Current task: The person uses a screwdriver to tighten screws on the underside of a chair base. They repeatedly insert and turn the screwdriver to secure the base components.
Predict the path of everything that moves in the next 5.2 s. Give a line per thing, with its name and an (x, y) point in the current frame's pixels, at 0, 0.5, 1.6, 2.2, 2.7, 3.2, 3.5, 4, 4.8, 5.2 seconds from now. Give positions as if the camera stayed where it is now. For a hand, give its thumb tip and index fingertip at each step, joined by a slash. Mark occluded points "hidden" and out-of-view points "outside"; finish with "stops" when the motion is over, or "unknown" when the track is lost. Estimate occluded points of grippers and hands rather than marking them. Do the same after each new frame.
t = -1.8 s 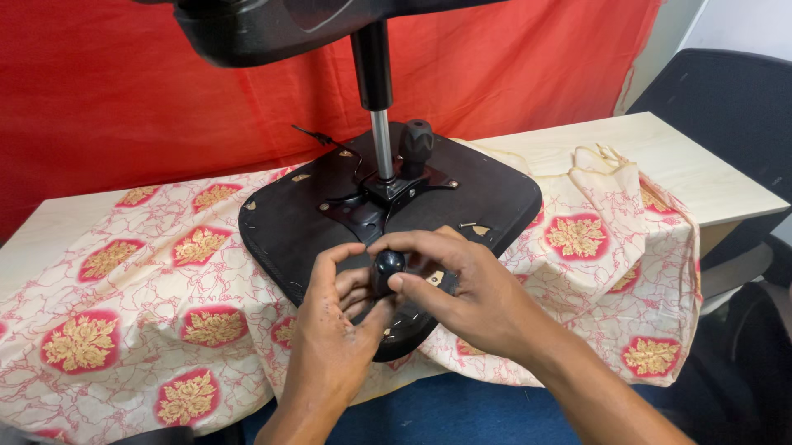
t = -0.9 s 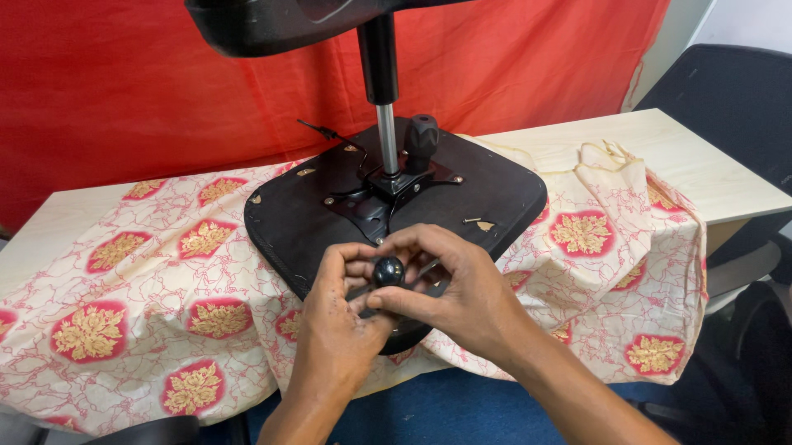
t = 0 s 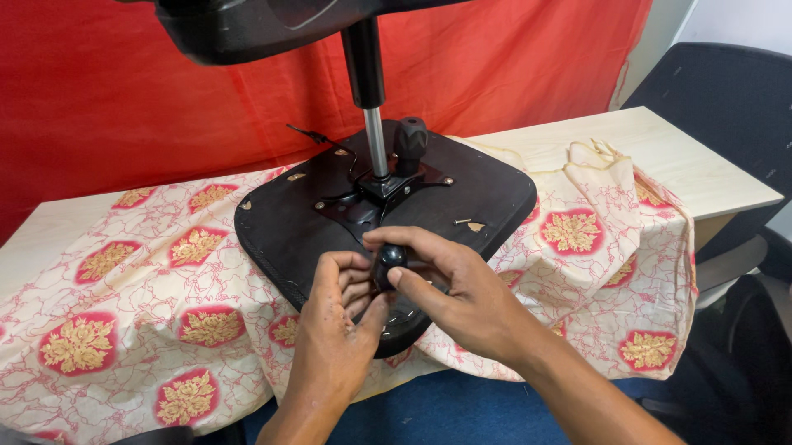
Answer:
screwdriver with a glossy black rounded handle: (387, 267) (388, 270) (373, 280) (378, 288) (371, 275) (371, 282) (363, 281) (361, 282) (369, 273) (373, 273)
left hand: (392, 292)/(370, 261) (395, 299)/(383, 267) (377, 307)/(371, 269) (383, 314)/(379, 269) (384, 305)/(378, 265) (376, 320)/(370, 273) (369, 307)/(370, 284) (364, 306)/(368, 276) (370, 305)/(376, 273) (377, 304)/(373, 275)
right hand: (390, 277)/(370, 242) (368, 288)/(365, 252) (350, 286)/(377, 264) (346, 294)/(367, 266) (350, 282)/(358, 255) (353, 290)/(367, 262) (337, 293)/(344, 252) (335, 295)/(345, 254) (355, 282)/(362, 253) (349, 284)/(359, 247)

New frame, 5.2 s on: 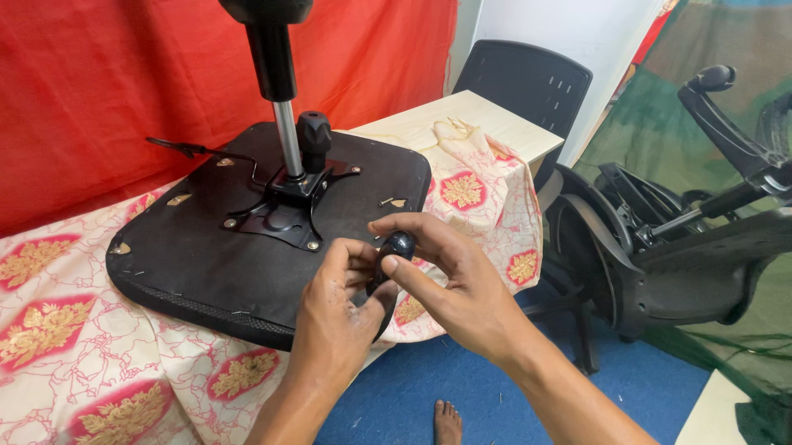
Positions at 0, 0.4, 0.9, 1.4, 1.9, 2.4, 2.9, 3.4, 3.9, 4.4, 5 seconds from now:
left hand: (395, 285)/(379, 260) (393, 285)/(378, 252) (402, 288)/(379, 254) (406, 285)/(380, 263) (395, 289)/(364, 243) (401, 290)/(378, 251) (402, 295)/(381, 258) (392, 281)/(379, 255) (396, 284)/(368, 245) (393, 284)/(376, 251) (389, 288)/(381, 248)
right hand: (388, 266)/(378, 230) (378, 273)/(385, 238) (383, 273)/(389, 245) (384, 275)/(382, 248) (387, 267)/(388, 236) (385, 269)/(386, 237) (394, 268)/(386, 239) (399, 267)/(392, 239) (402, 269)/(387, 231) (395, 273)/(383, 234) (393, 271)/(383, 228)

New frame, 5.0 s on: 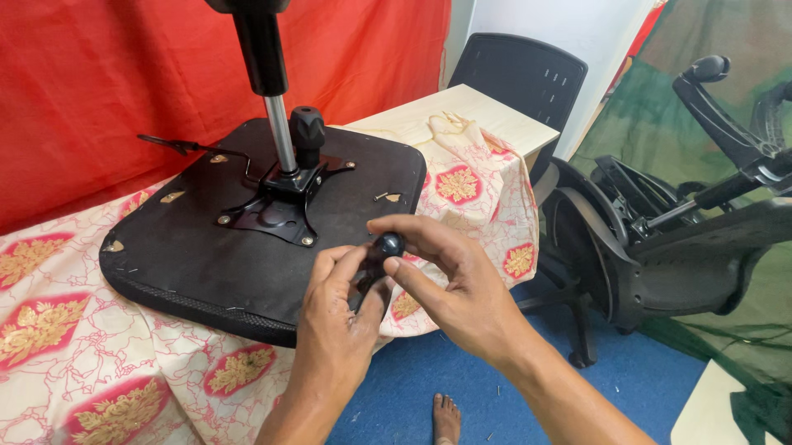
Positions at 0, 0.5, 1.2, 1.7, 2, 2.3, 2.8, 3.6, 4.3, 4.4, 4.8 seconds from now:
screwdriver with a glossy black rounded handle: (382, 253) (372, 266) (373, 255) (387, 262) (372, 258) (372, 267) (375, 265) (371, 256) (370, 257) (368, 257) (365, 273)
left hand: (384, 286)/(375, 245) (382, 291)/(347, 241) (381, 283)/(367, 244) (393, 283)/(373, 251) (386, 287)/(367, 240) (379, 288)/(356, 262) (390, 293)/(362, 257) (382, 280)/(367, 243) (382, 281)/(368, 244) (383, 283)/(365, 241) (390, 288)/(371, 254)
right hand: (387, 268)/(377, 224) (363, 280)/(388, 244) (375, 266)/(377, 218) (372, 268)/(379, 238) (376, 271)/(365, 233) (359, 283)/(380, 248) (365, 279)/(376, 249) (378, 269)/(370, 229) (373, 272)/(358, 233) (373, 269)/(359, 235) (345, 295)/(382, 271)

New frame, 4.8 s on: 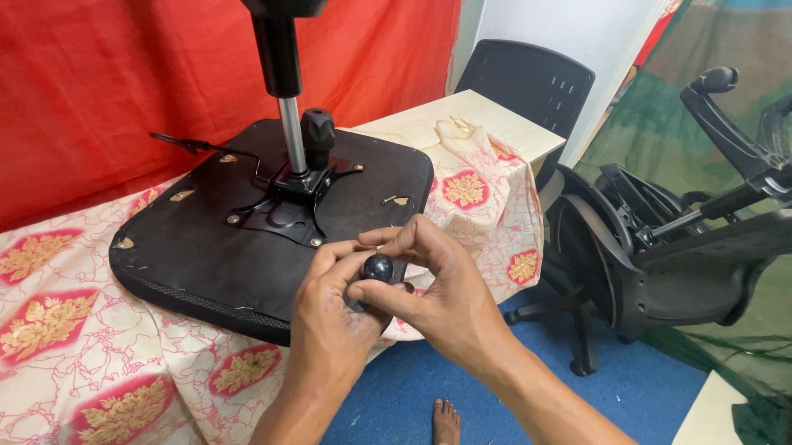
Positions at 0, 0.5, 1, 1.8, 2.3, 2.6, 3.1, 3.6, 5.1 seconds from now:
screwdriver with a glossy black rounded handle: (376, 271) (391, 258) (391, 252) (392, 263) (391, 262) (384, 255) (386, 255) (368, 242) (379, 252)
left hand: (400, 286)/(382, 252) (397, 282)/(380, 242) (389, 281)/(380, 243) (406, 281)/(380, 250) (400, 285)/(391, 254) (392, 273)/(371, 248) (389, 284)/(388, 254) (375, 271)/(364, 242) (387, 278)/(381, 254)
right hand: (357, 291)/(394, 268) (385, 271)/(375, 239) (395, 264)/(379, 227) (393, 281)/(390, 244) (396, 270)/(382, 239) (379, 268)/(379, 238) (394, 256)/(376, 229) (361, 249)/(361, 223) (373, 265)/(374, 224)

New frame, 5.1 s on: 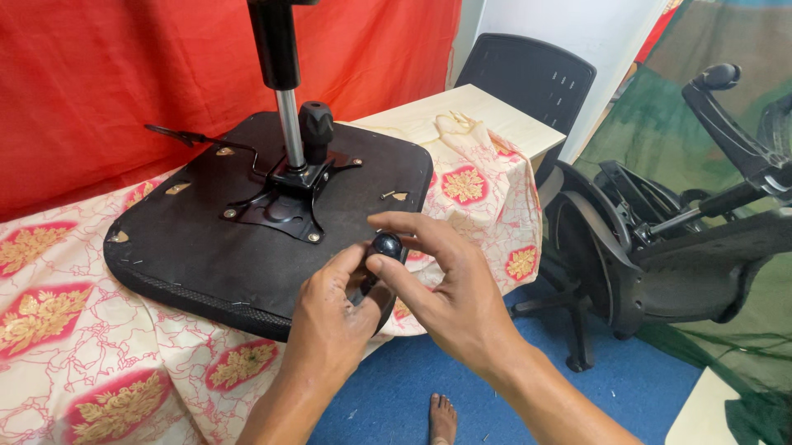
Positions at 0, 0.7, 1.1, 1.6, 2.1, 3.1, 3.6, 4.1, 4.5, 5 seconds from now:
screwdriver with a glossy black rounded handle: (381, 252) (389, 249) (393, 252) (380, 250) (370, 250) (383, 248) (373, 257) (380, 246) (359, 246) (366, 240)
left hand: (389, 278)/(383, 254) (383, 280)/(381, 245) (383, 278)/(393, 250) (382, 278)/(375, 253) (377, 281)/(377, 262) (389, 279)/(380, 267) (384, 275)/(371, 267) (389, 275)/(378, 266) (378, 268)/(365, 264) (387, 272)/(386, 257)
right hand: (376, 266)/(378, 223) (379, 264)/(389, 225) (387, 269)/(402, 233) (386, 268)/(373, 224) (364, 268)/(365, 219) (371, 261)/(379, 229) (369, 271)/(357, 235) (377, 258)/(365, 209) (361, 264)/(357, 229) (379, 250)/(354, 220)

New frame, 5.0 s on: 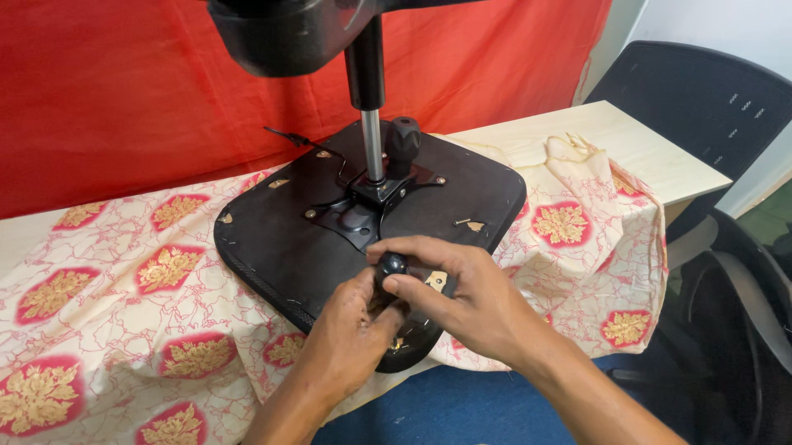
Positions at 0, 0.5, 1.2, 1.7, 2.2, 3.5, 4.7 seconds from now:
screwdriver with a glossy black rounded handle: (389, 271) (408, 277) (399, 272) (406, 280) (401, 273) (417, 267) (409, 259)
left hand: (407, 305)/(412, 288) (409, 312)/(419, 282) (406, 306)/(402, 270) (417, 316)/(425, 302) (417, 307)/(425, 288) (424, 307)/(430, 292) (407, 286)/(421, 277)
right hand: (389, 287)/(376, 251) (408, 294)/(389, 246) (380, 290)/(403, 263) (396, 301)/(371, 270) (402, 290)/(374, 264) (426, 282)/(395, 238) (410, 278)/(412, 235)

